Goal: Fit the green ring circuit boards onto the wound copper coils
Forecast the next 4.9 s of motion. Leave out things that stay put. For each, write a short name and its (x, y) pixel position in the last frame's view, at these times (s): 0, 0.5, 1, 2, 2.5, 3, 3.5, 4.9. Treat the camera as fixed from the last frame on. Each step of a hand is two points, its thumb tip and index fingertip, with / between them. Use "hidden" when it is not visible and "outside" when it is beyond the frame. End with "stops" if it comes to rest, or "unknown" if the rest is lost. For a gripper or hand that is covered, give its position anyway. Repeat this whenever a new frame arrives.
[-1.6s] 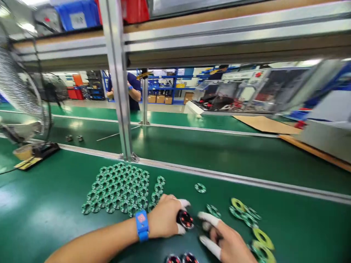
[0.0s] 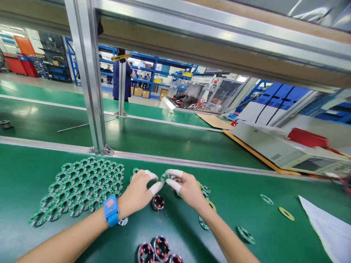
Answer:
green ring circuit board: (167, 178) (176, 191) (172, 194) (172, 199) (172, 201) (173, 198) (160, 202) (162, 201)
left hand: (159, 183)/(158, 183) (165, 218)/(155, 198) (161, 214)/(155, 202) (154, 195)/(156, 200) (164, 201)/(156, 194) (163, 216)/(153, 204) (161, 210)/(153, 203) (161, 212)/(154, 203)
right hand: (166, 180)/(163, 174) (174, 196)/(171, 188) (170, 200)/(169, 193) (163, 199)/(163, 204) (181, 194)/(179, 188) (173, 205)/(172, 194) (159, 208)/(158, 196) (162, 208)/(157, 199)

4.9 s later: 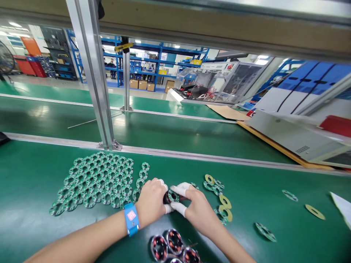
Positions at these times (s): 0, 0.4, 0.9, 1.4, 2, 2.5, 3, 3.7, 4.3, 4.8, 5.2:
wound copper coil: (168, 199) (168, 197) (170, 199) (170, 199) (175, 200) (175, 199) (176, 198) (171, 199) (167, 199) (166, 199) (174, 198)
left hand: (172, 206)/(164, 197) (175, 205)/(165, 196) (178, 207)/(176, 201) (179, 207)/(177, 202) (163, 203)/(174, 205) (162, 205)/(167, 211) (164, 203)/(171, 208) (161, 201)/(167, 191) (169, 205)/(164, 198) (169, 205)/(163, 199) (161, 204)/(170, 196)
right hand: (173, 203)/(167, 194) (174, 204)/(169, 184) (180, 195)/(177, 201) (180, 197)/(179, 201) (181, 205)/(173, 187) (178, 205)/(171, 192) (177, 205)/(170, 192) (176, 209)/(169, 189) (171, 206)/(169, 194) (170, 206)/(171, 196) (170, 204)/(170, 194)

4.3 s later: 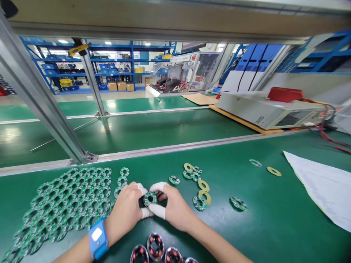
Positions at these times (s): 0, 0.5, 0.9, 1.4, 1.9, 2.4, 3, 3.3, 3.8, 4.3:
wound copper coil: (147, 201) (147, 201) (153, 198) (153, 198) (150, 201) (147, 202) (140, 203) (136, 204) (135, 196) (49, 154)
green ring circuit board: (150, 199) (150, 199) (153, 197) (152, 196) (150, 199) (148, 200) (141, 201) (137, 202) (135, 193) (48, 152)
wound copper coil: (155, 246) (155, 246) (155, 246) (155, 246) (155, 246) (155, 246) (155, 246) (155, 246) (155, 246) (154, 206)
left hand: (152, 206)/(147, 200) (151, 205)/(146, 201) (142, 208)/(151, 196) (149, 212)/(151, 212) (144, 207)/(149, 184) (157, 212)/(155, 199) (158, 211)/(151, 200) (158, 211)/(151, 200) (151, 190)/(146, 183) (126, 157)/(127, 145)
right hand: (152, 207)/(148, 195) (151, 207)/(150, 197) (151, 205)/(150, 194) (157, 206)/(149, 193) (156, 193)/(158, 193) (152, 201)/(154, 193) (154, 194)/(156, 200) (153, 194)/(157, 200) (167, 223)/(166, 220) (161, 216)/(147, 200)

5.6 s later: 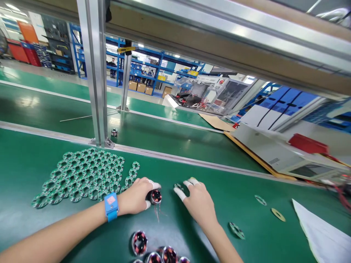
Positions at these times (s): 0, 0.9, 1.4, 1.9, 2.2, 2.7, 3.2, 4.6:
green ring circuit board: (179, 188) (168, 188) (157, 194) (157, 195) (158, 195) (157, 194) (159, 195) (157, 197)
left hand: (148, 202)/(160, 193) (165, 191)/(160, 196) (162, 204)/(150, 196) (158, 205)/(150, 196) (157, 204)/(149, 196) (156, 203)/(149, 198) (152, 201)/(158, 199) (161, 206)/(160, 201)
right hand: (178, 186)/(181, 184) (167, 194)/(167, 183) (158, 202)/(153, 190) (158, 201)/(156, 189) (158, 200)/(155, 190) (157, 200)/(152, 192) (162, 202)/(156, 188) (163, 192)/(164, 200)

